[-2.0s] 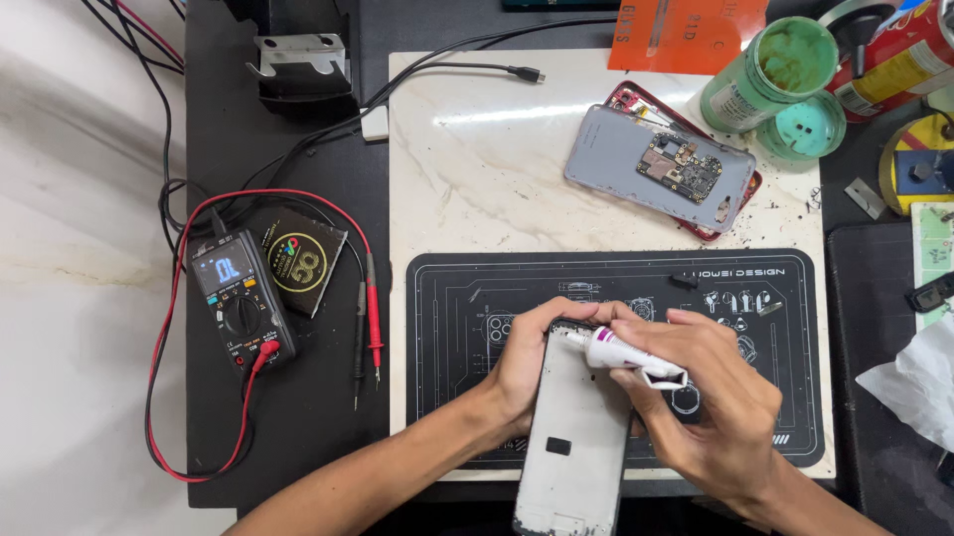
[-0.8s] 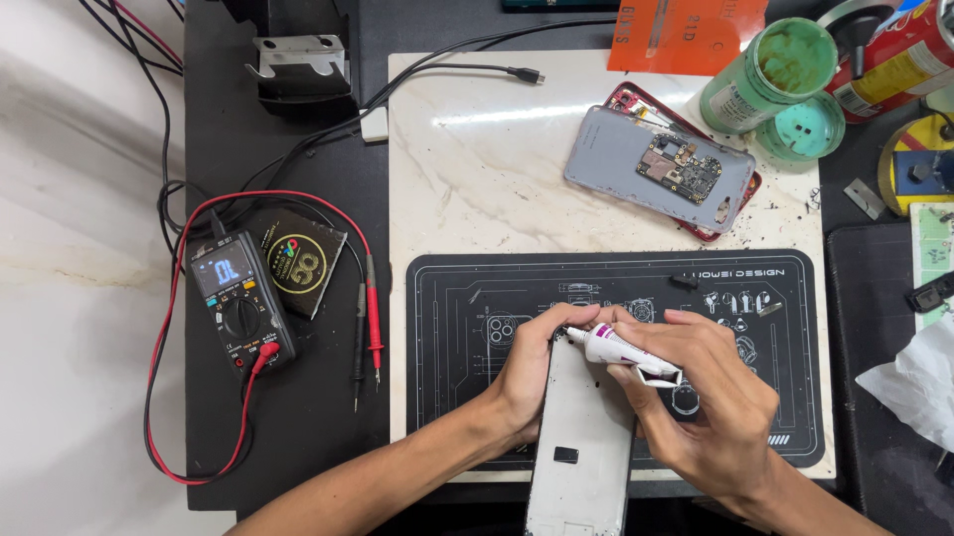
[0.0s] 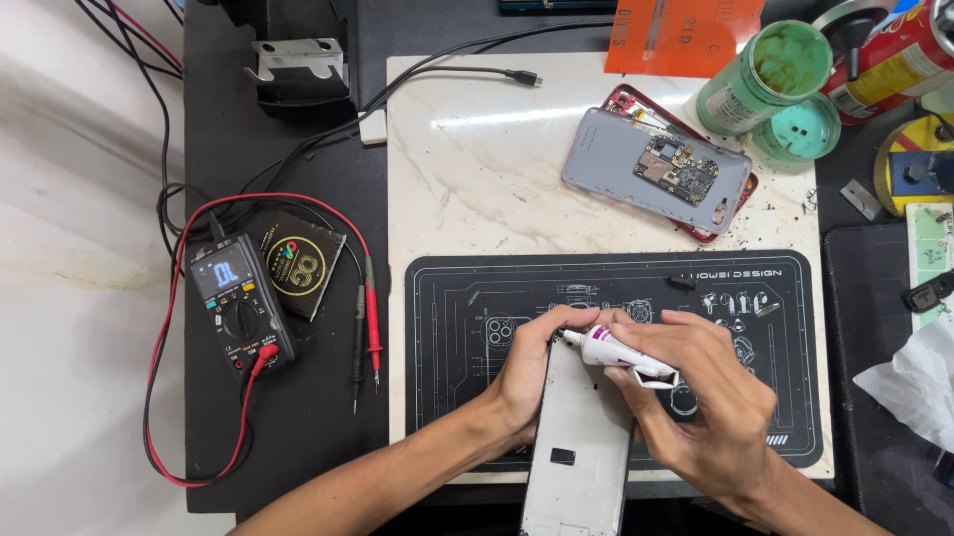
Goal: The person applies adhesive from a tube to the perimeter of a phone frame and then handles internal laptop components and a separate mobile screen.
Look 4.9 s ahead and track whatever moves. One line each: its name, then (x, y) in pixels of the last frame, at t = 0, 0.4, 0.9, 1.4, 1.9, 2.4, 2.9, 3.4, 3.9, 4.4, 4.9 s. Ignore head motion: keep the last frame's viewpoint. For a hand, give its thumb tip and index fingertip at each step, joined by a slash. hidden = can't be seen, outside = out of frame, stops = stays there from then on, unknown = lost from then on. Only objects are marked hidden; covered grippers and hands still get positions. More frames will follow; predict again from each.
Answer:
white and purple adhesive tube: (623, 357) (619, 358) (621, 361) (619, 363) (618, 392) stops
right hand: (614, 370)/(624, 336) (611, 373)/(622, 337) (612, 377)/(622, 336) (610, 379)/(619, 338) (606, 406)/(613, 371) (599, 415)/(602, 383) (598, 413)/(604, 382) (599, 409)/(606, 372) stops

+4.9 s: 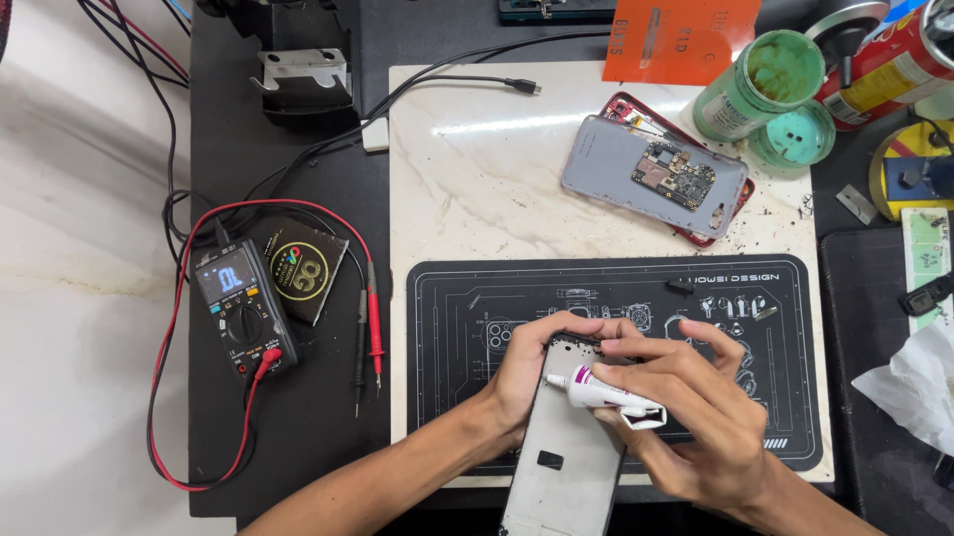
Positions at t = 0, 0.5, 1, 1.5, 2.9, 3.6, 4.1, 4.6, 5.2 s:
white and purple adhesive tube: (608, 396) (613, 382) (618, 368) (617, 369) (610, 375) (613, 373) (609, 375) (610, 379) (608, 386)
left hand: (591, 319)/(629, 343) (587, 324)/(629, 344) (587, 324)/(642, 358) (588, 323)/(645, 356) (587, 321)/(624, 346) (590, 325)/(631, 347) (585, 327)/(623, 343) (587, 322)/(618, 335) (588, 323)/(625, 347)
right hand: (602, 410)/(606, 375) (604, 395)/(610, 363) (612, 386)/(618, 348) (610, 386)/(615, 352) (605, 392)/(609, 360) (606, 388)/(611, 353) (606, 391)/(609, 358) (605, 394)/(608, 359) (602, 398)/(606, 365)

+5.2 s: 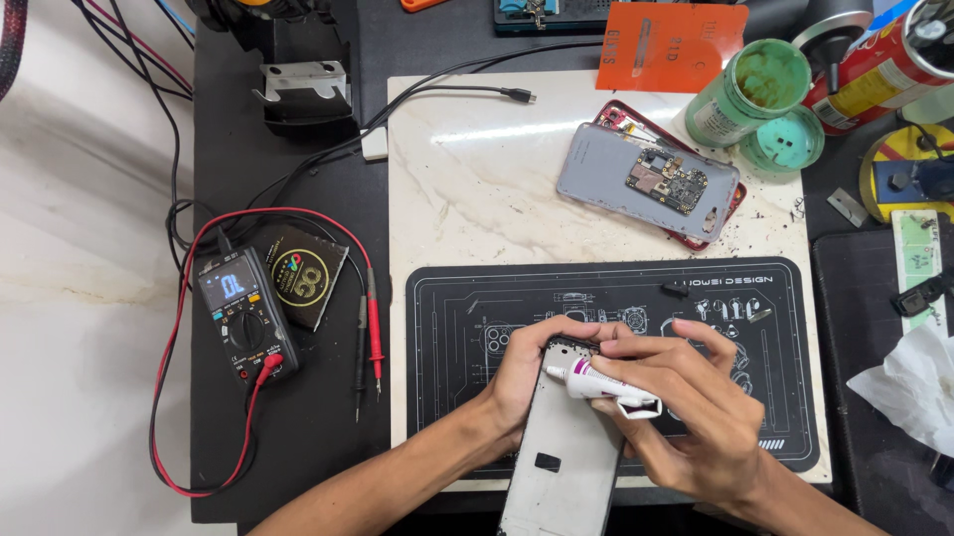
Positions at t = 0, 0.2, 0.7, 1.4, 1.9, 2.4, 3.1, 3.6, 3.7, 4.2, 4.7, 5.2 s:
silver phone frame with black rim: (566, 447) (566, 446) (568, 445) (540, 338) (579, 337) (602, 344) (602, 344) (596, 351) (595, 351) (598, 353) stops
white and purple adhesive tube: (605, 387) (605, 388) (613, 378) (624, 340) (645, 323) (649, 325) (610, 355) (591, 364) (590, 363) (588, 365) (589, 360) (592, 356)
left hand: (586, 326)/(623, 349) (586, 325)/(620, 350) (587, 323)/(622, 343) (448, 254)/(503, 234) (521, 257)/(619, 254) (519, 247)/(646, 282) (546, 250)/(652, 302) (549, 261)/(653, 317) (551, 259)/(656, 318) (553, 264)/(656, 323) (553, 265)/(652, 322) (553, 268)/(638, 320)
right hand: (599, 399)/(604, 366) (598, 400)/(601, 369) (607, 390)/(613, 357) (649, 332)/(598, 338) (659, 329)/(622, 313) (653, 354)/(624, 316) (602, 374)/(602, 328) (594, 376)/(591, 334) (595, 375)/(592, 334) (597, 376)/(589, 332) (585, 380)/(589, 338) (591, 371)/(593, 334)

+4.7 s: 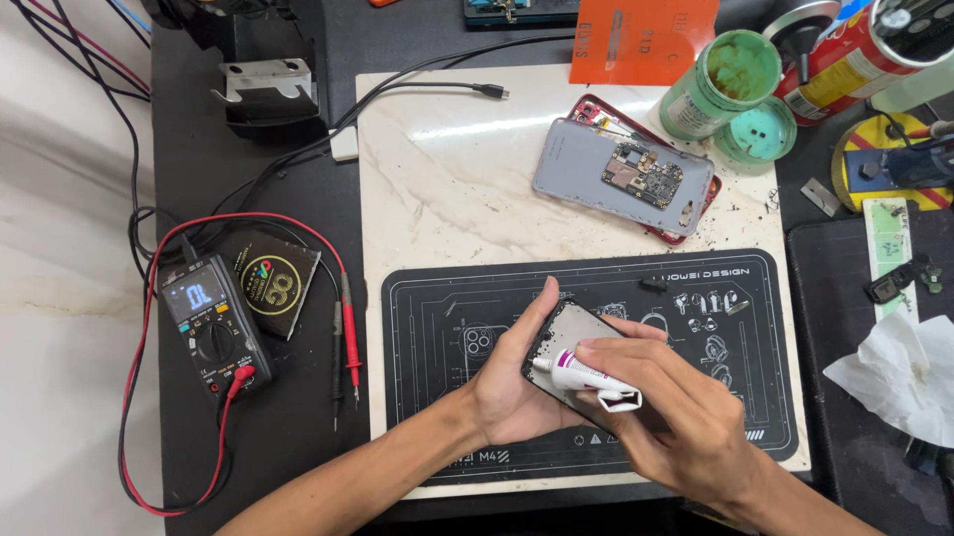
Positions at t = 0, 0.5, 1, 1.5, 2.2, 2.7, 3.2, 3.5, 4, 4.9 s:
left hand: (547, 276)/(652, 332) (546, 278)/(637, 329) (548, 278)/(637, 334) (546, 285)/(622, 343) stops
right hand: (585, 398)/(588, 356) (591, 388)/(592, 351) (595, 387)/(595, 352) (594, 389)/(596, 354) (592, 386)/(594, 352) (598, 386)/(598, 347) (595, 391)/(595, 355) (596, 391)/(598, 356) (605, 384)/(604, 343) (619, 385)/(610, 341)

